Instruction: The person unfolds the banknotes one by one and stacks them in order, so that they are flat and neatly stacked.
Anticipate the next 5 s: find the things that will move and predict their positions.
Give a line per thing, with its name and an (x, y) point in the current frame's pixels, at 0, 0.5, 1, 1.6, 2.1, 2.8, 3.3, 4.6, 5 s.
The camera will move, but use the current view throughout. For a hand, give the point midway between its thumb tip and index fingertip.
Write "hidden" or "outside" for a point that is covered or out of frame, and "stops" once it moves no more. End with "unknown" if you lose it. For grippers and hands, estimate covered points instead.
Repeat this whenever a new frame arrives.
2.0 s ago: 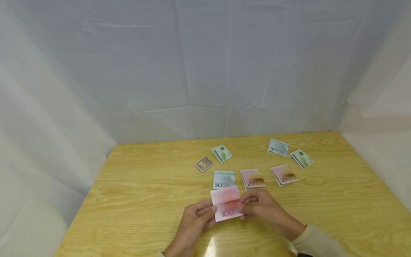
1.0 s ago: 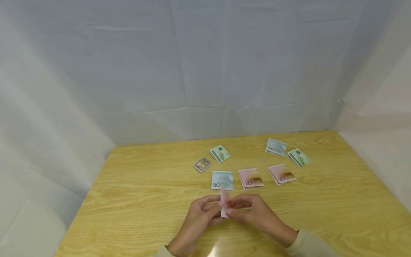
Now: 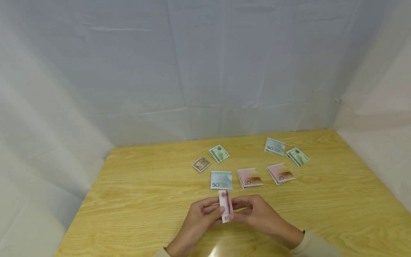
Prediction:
pink 100 banknote: (225, 206) (231, 207) (234, 209) (235, 214) (236, 217) stops
left hand: (219, 201) (210, 203) (207, 206) (207, 213) (207, 219) (204, 207) (201, 190) (207, 191) (208, 191)
right hand: (222, 205) (237, 202) (246, 205) (247, 211) (249, 213) (245, 203) (230, 189) (226, 182) (226, 181)

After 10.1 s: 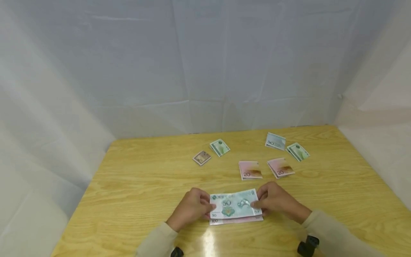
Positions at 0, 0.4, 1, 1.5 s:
right hand: (247, 202) (247, 206) (249, 204) (258, 179)

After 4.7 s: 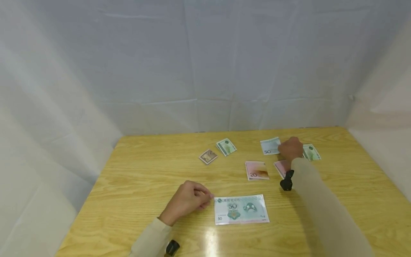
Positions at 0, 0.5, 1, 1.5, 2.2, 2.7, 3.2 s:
teal 50 banknote: (270, 146) (271, 144) (260, 155) (243, 174) (235, 180) stops
left hand: (207, 194) (211, 190) (215, 183) (220, 178) (221, 176) (225, 175) (228, 178)
right hand: (275, 146) (272, 143) (263, 155) (248, 173) (240, 180) (232, 183) (228, 184)

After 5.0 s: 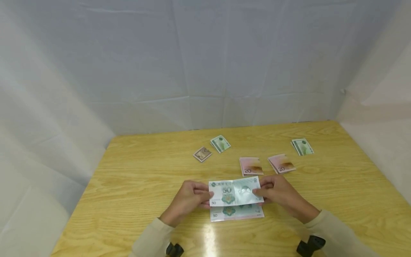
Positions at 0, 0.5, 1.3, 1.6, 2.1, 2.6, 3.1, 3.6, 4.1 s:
teal 50 banknote: (236, 192) (237, 201) (236, 206) stops
pink-brown 20 banknote: (251, 166) (251, 166) (251, 166) (251, 166) (251, 166) (247, 168) (243, 172) (241, 174) (240, 174)
left hand: (207, 189) (209, 201) (207, 206) (207, 202) (206, 197) stops
right hand: (246, 189) (248, 198) (250, 201) (252, 187) (253, 170) (248, 168) (246, 170) stops

